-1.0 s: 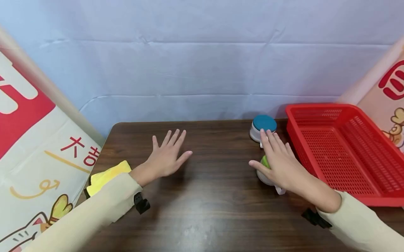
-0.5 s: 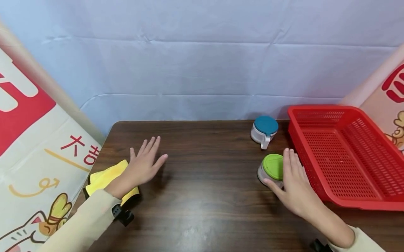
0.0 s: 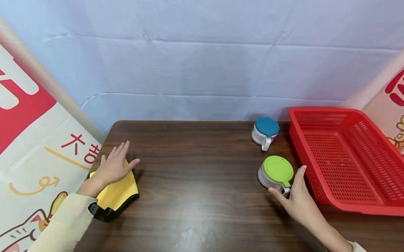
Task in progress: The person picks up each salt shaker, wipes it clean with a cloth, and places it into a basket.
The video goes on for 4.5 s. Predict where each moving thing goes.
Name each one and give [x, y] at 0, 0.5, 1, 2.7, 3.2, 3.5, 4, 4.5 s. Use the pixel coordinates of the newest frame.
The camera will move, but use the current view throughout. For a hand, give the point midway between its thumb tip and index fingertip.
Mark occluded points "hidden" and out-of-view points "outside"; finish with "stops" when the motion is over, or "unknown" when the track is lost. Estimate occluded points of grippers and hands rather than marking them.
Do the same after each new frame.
yellow cloth with black trim: [116, 191] [116, 191] [116, 191] hidden [117, 191] [118, 190] [121, 189] [123, 188]
left hand: [139, 151] [129, 165] [129, 166] unknown

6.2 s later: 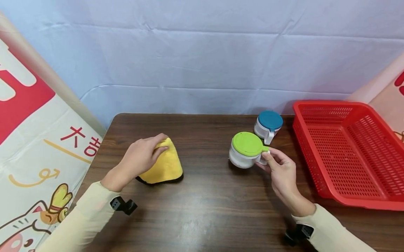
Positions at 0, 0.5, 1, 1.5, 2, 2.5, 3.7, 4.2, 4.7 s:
yellow cloth with black trim: [162, 165] [187, 168] [209, 177] [226, 179] [234, 179] [232, 178] [224, 180] [218, 180] [213, 178]
salt shaker with green lid: [246, 149] [239, 146] [233, 144] [227, 137] [226, 136] [224, 136] [230, 139] [231, 143] [231, 145]
left hand: [173, 144] [199, 147] [227, 154] [244, 152] [244, 149] [241, 149] [231, 154] [224, 154] [221, 153]
right hand: [267, 150] [259, 147] [252, 145] [249, 146] [249, 148] [248, 147] [250, 146] stops

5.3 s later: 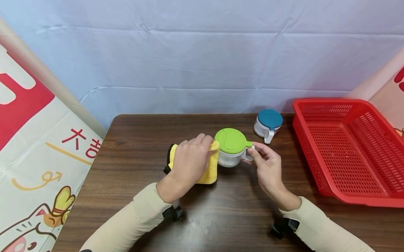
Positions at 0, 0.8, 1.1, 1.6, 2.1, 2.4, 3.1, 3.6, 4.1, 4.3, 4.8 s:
yellow cloth with black trim: [208, 173] [204, 166] [203, 163] [203, 160] [200, 163] [201, 166] [227, 182] [239, 176] [239, 177] stops
salt shaker with green lid: [230, 146] [230, 149] [229, 150] [227, 150] [230, 148] [230, 147] [228, 138] [226, 136] [224, 136] [227, 135] [231, 135]
left hand: [216, 147] [213, 140] [212, 137] [211, 134] [207, 136] [211, 141] [245, 157] [250, 151] [246, 150] [244, 151] [242, 151]

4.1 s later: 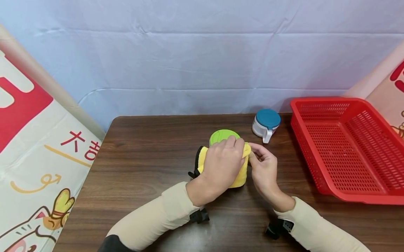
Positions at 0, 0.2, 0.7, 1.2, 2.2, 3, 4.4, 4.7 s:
yellow cloth with black trim: [238, 177] [237, 177] [236, 179] [232, 179] [221, 176] [213, 168] [208, 163] [215, 174]
salt shaker with green lid: [223, 137] [226, 135] [230, 135] [232, 137] [236, 142] [236, 146] [239, 144] [239, 143]
left hand: [245, 150] [243, 151] [241, 150] [238, 150] [227, 148] [219, 142] [216, 140] [227, 149]
right hand: [249, 146] [250, 146] [253, 144] [254, 143] [257, 142] [259, 143] [262, 141] [262, 140]

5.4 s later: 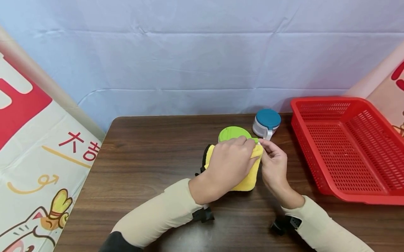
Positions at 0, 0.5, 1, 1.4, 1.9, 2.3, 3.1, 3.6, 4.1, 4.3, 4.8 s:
yellow cloth with black trim: [245, 180] [252, 175] [252, 174] [249, 176] [241, 178] [237, 178] [225, 174] [217, 168] [212, 163] [211, 161] [208, 158]
salt shaker with green lid: [235, 134] [232, 133] [232, 133] [237, 132] [240, 133] [241, 136] [242, 142] [240, 144] [238, 148] stops
left hand: [258, 151] [259, 145] [255, 143] [252, 147] [245, 148] [239, 150] [226, 145] [217, 140] [216, 136] stops

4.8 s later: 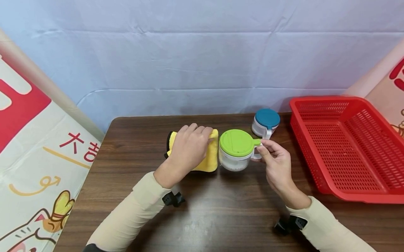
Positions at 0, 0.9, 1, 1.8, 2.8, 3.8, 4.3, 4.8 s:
yellow cloth with black trim: [208, 158] [203, 139] [205, 138] [240, 133] [213, 143] [207, 146] [203, 149] [203, 155]
salt shaker with green lid: [236, 149] [234, 152] [234, 152] [228, 156] [231, 154] [237, 149] [240, 147] [242, 146]
left hand: [214, 134] [213, 122] [214, 120] [247, 130] [244, 134] [228, 130] [225, 133] [224, 138]
right hand: [261, 143] [259, 145] [258, 145] [252, 147] [256, 145] [263, 142] [266, 141] [268, 139]

